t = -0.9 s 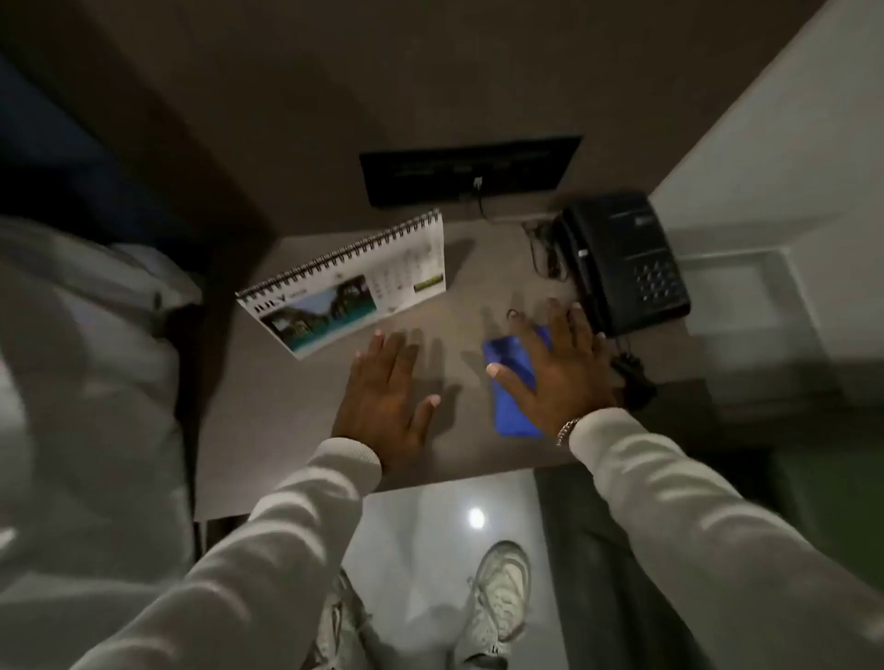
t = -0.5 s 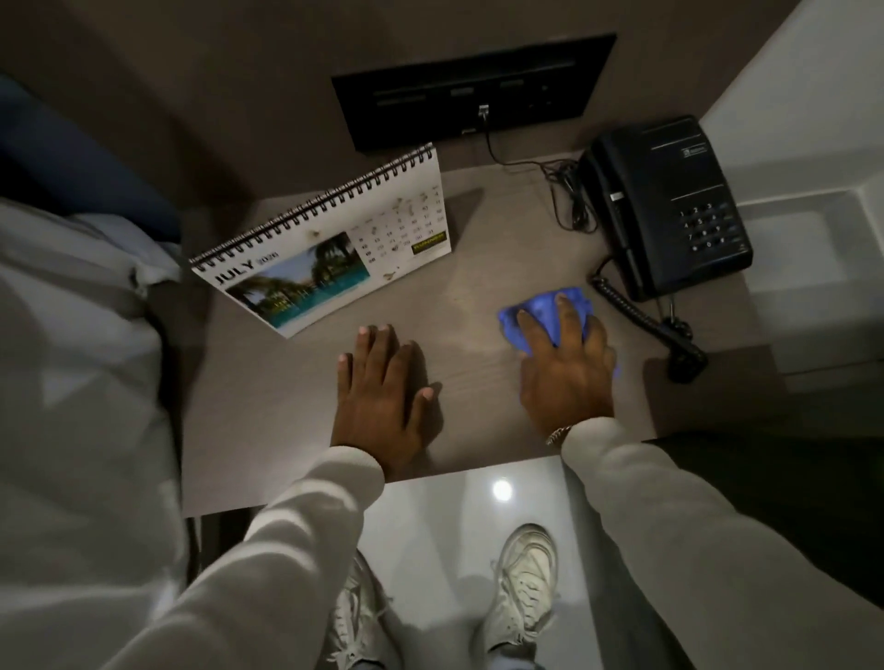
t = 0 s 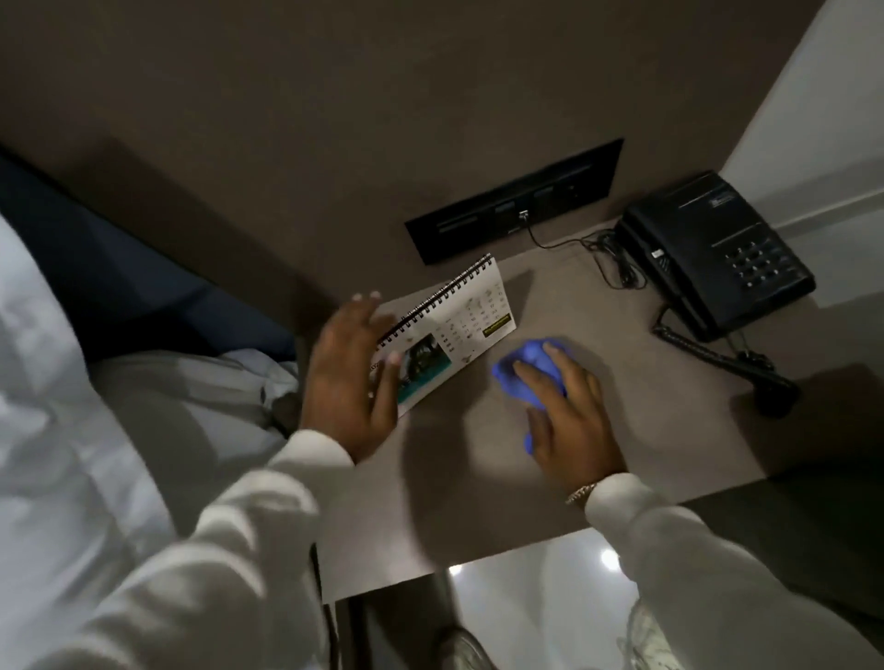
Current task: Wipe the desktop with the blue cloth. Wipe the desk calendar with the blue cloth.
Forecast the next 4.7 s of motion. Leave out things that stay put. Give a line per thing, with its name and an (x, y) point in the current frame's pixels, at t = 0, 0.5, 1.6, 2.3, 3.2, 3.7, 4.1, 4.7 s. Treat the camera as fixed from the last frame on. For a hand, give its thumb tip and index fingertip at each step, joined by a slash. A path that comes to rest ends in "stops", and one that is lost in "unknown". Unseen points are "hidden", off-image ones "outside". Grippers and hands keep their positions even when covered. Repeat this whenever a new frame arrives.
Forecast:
blue cloth: (536, 384) (458, 370) (446, 359) (489, 331) (482, 328) (470, 340) (406, 391) (475, 349)
spiral-bound desk calendar: (435, 336) (437, 338) (448, 338) stops
left hand: (395, 350)/(389, 313) (413, 375)/(415, 284) (411, 392)/(429, 301) (412, 390)/(428, 304) (414, 391)/(439, 307) (413, 387)/(436, 305) stops
right hand: (541, 405)/(524, 366) (451, 381)/(458, 343) (413, 359)/(443, 331) (477, 324)/(510, 301) (454, 323)/(484, 299) (442, 340)/(471, 312) (357, 407)/(380, 374) (457, 337)/(486, 317)

